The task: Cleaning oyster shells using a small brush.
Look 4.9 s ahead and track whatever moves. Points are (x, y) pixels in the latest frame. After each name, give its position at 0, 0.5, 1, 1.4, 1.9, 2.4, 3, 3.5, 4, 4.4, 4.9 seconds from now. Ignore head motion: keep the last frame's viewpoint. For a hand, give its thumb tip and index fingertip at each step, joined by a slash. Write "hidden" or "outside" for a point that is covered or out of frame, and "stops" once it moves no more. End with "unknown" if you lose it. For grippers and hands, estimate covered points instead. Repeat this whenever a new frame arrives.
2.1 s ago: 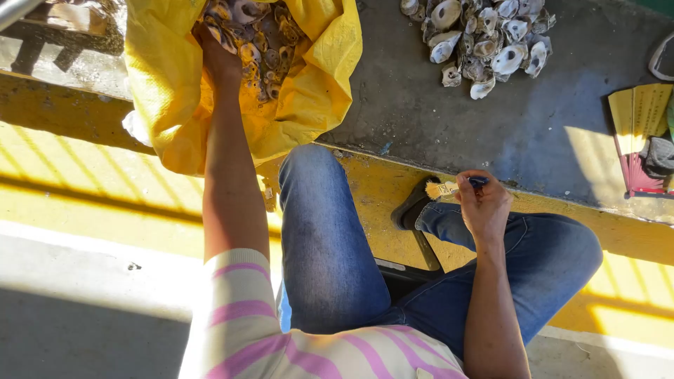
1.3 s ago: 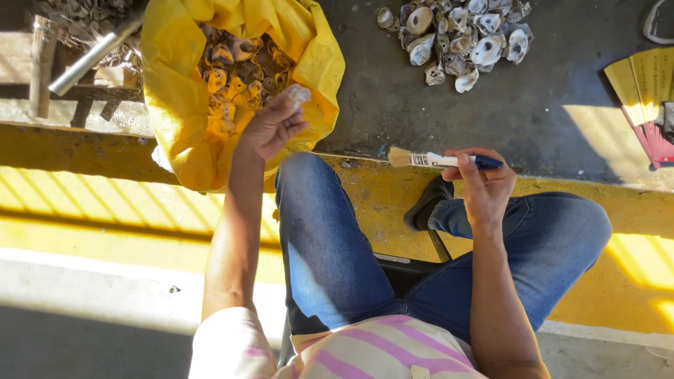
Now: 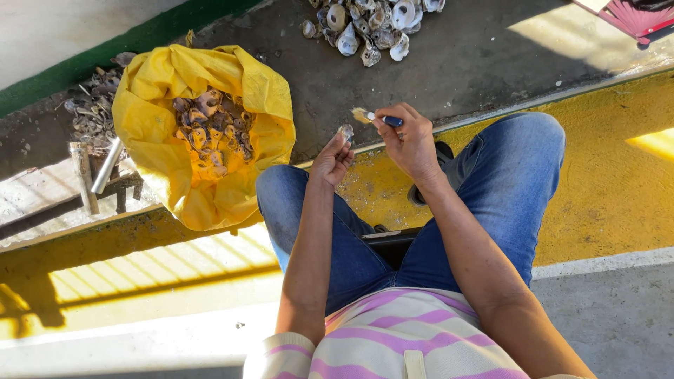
small paintbrush with blue and white handle: (377, 118) (375, 124) (393, 124) (392, 122) (380, 129) (376, 130) (377, 112) (385, 118) (366, 136) (370, 136) (379, 115)
rough grey-white oyster shell: hidden hidden hidden hidden hidden hidden (268, 115) (347, 128) (339, 132) (342, 132) (314, 127)
left hand: (338, 137)/(344, 136) (340, 137)/(345, 135) (342, 132)/(345, 132) (313, 62)/(308, 55) (242, 109)/(236, 94) (239, 96)/(221, 86) (268, 123)/(261, 104) (347, 135)/(341, 119) (342, 140)/(341, 119) (337, 128)/(345, 119) (312, 124)/(314, 112)
right hand: (375, 121)/(377, 116) (381, 115)/(380, 114) (389, 119)/(391, 117) (390, 112)/(391, 111) (377, 123)/(380, 120) (371, 127)/(375, 124) (393, 98)/(390, 97) (396, 113)/(394, 110) (365, 135)/(366, 131) (371, 133)/(371, 128) (378, 123)/(379, 114)

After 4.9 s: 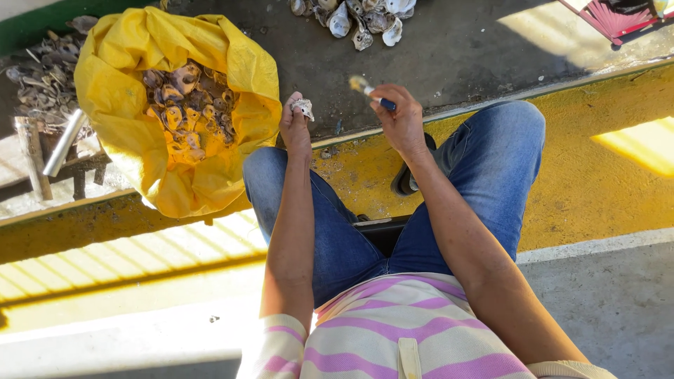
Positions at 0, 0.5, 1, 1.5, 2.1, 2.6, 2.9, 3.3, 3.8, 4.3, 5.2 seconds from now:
small paintbrush with blue and white handle: (372, 94) (370, 85) (349, 100) (346, 96) (359, 100) (368, 106) (351, 116) (338, 118) (353, 101) (379, 116) (364, 127)
rough grey-white oyster shell: (303, 108) (310, 100) (304, 110) (317, 109) (317, 108) (318, 111) (312, 109) (317, 108) (324, 109) (306, 112) hidden
left hand: (302, 105)/(304, 93) (305, 105)/(305, 92) (299, 108)/(297, 95) (308, 108)/(310, 97) (309, 108)/(315, 98) (311, 107)/(317, 97) (306, 108)/(310, 98) (309, 110)/(313, 99) (317, 107)/(321, 95) (302, 107)/(306, 99) (210, 134)/(199, 128)
right hand: (371, 102)/(372, 93) (364, 99)/(365, 92) (349, 110)/(349, 100) (359, 92)/(355, 87) (365, 100)/(363, 94) (375, 104)/(372, 99) (355, 117)/(355, 110) (345, 125)/(341, 116) (362, 108)/(358, 97) (377, 115)/(378, 112) (365, 128)/(366, 118)

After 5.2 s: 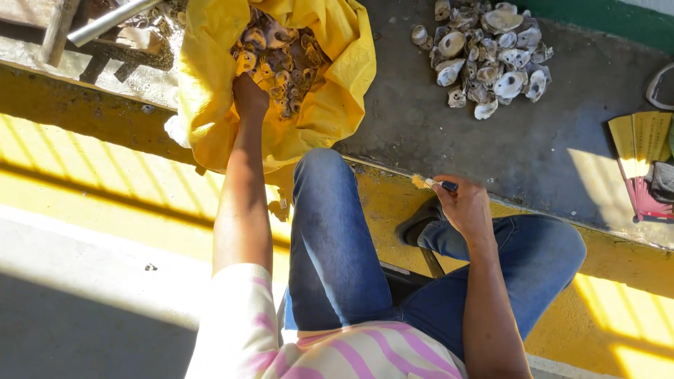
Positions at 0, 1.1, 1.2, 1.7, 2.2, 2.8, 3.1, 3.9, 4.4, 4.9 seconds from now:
small paintbrush with blue and white handle: (434, 184) (445, 177) (455, 177) (465, 177) (445, 179) (470, 176) (460, 176) (456, 175) (443, 179) (454, 184)
white oval oyster shell: hidden (283, 104) (309, 97) (403, 160) (396, 154) (413, 166) (412, 164) (390, 148) (387, 149) (426, 107)
left hand: (260, 92)/(251, 80) (282, 98)/(265, 89) (308, 97)/(297, 79) (401, 165)/(404, 151) (394, 161)/(391, 147) (401, 163)/(407, 162) (400, 161)/(407, 157) (384, 145)/(386, 144) (378, 148)/(382, 151) (418, 103)/(419, 101)
right hand: (436, 186)/(439, 178) (451, 180)/(452, 172) (469, 179)/(466, 173) (476, 177)/(472, 174) (454, 179)/(451, 176) (491, 175)/(483, 173) (480, 172)/(475, 171) (465, 174)/(462, 172) (449, 180)/(447, 176) (464, 180)/(461, 179)

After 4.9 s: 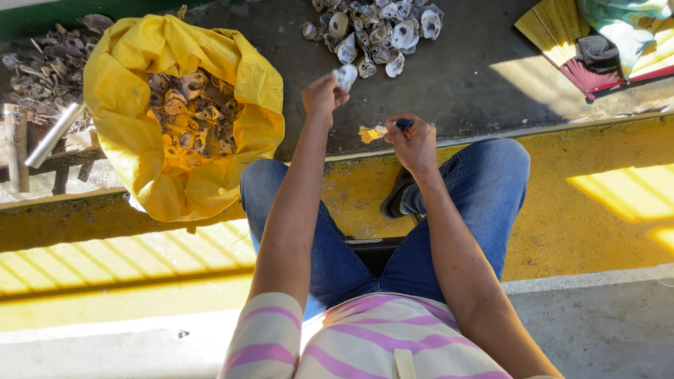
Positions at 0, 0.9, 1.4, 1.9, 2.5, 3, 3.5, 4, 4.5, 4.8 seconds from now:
small paintbrush with blue and white handle: (384, 130) (366, 143) (368, 132) (405, 126) (383, 130) (376, 138) (374, 128) (362, 153) (347, 151) (348, 154)
large white oyster shell with hole: hidden hidden (209, 126) (335, 136) (332, 134) (328, 117) (341, 137) (334, 137) (328, 137) (326, 134)
left hand: (335, 77)/(337, 75) (209, 140)/(200, 133) (196, 129)/(187, 127) (326, 132)/(326, 124) (333, 134)/(324, 122) (326, 120)/(319, 111) (334, 132)/(329, 125) (325, 134)/(326, 126) (319, 134)/(319, 128) (313, 133)/(316, 127)
right hand: (390, 122)/(389, 123) (366, 140)/(368, 135) (371, 130)/(372, 127) (409, 122)/(410, 120) (388, 125)/(388, 126) (375, 140)/(377, 134) (382, 122)/(381, 121) (365, 150)/(363, 149) (352, 157)/(348, 148) (354, 164)/(351, 153)

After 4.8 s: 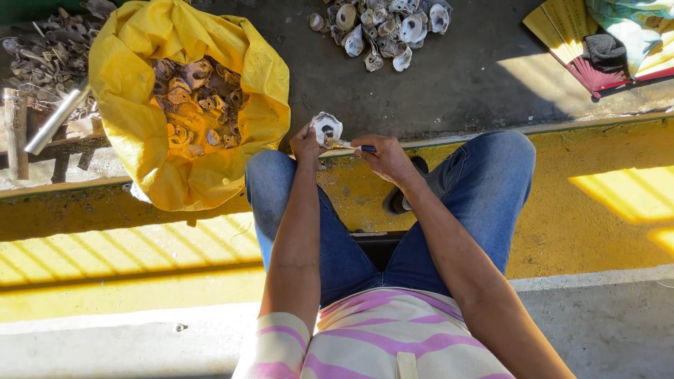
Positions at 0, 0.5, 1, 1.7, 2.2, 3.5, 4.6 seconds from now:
small paintbrush with blue and white handle: (350, 145) (351, 143) (345, 142) (352, 125) (352, 145) (367, 141) (352, 133)
right hand: (356, 155)/(352, 145) (356, 153)/(352, 144) (353, 149)/(348, 141) (359, 138)/(356, 125) (353, 152)/(349, 142) (373, 145)/(372, 140) (356, 149)/(352, 137)

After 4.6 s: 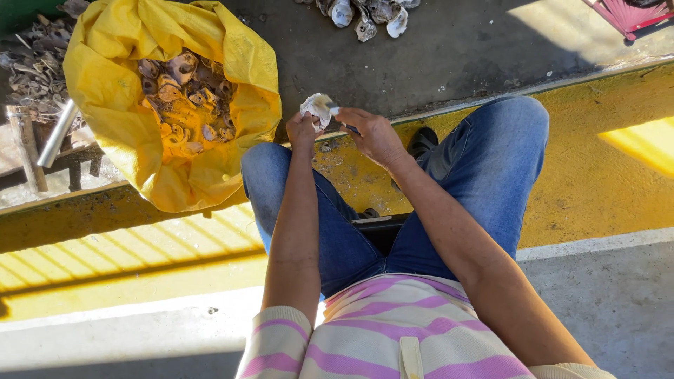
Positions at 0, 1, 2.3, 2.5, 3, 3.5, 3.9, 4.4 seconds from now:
small paintbrush with blue and white handle: (337, 114) (334, 109) (358, 104) (363, 105) (390, 94) (359, 104) (383, 122) (370, 120)
large white oyster shell with hole: (317, 109) (312, 102) (318, 94) (325, 92) (325, 96) (338, 99) (329, 96) hidden
left hand: (307, 111)/(314, 113) (302, 107)/(306, 102) (309, 101)/(311, 97) (321, 99)/(323, 94) (323, 103)/(312, 88) (328, 107)/(325, 92) (323, 96)/(321, 91) (269, 47)/(271, 37)
right hand: (343, 130)/(337, 118) (343, 121)/(335, 113) (365, 112)/(364, 102) (375, 102)/(372, 97) (402, 89)/(401, 86) (363, 105)/(362, 98) (381, 123)/(383, 117) (368, 124)/(371, 117)

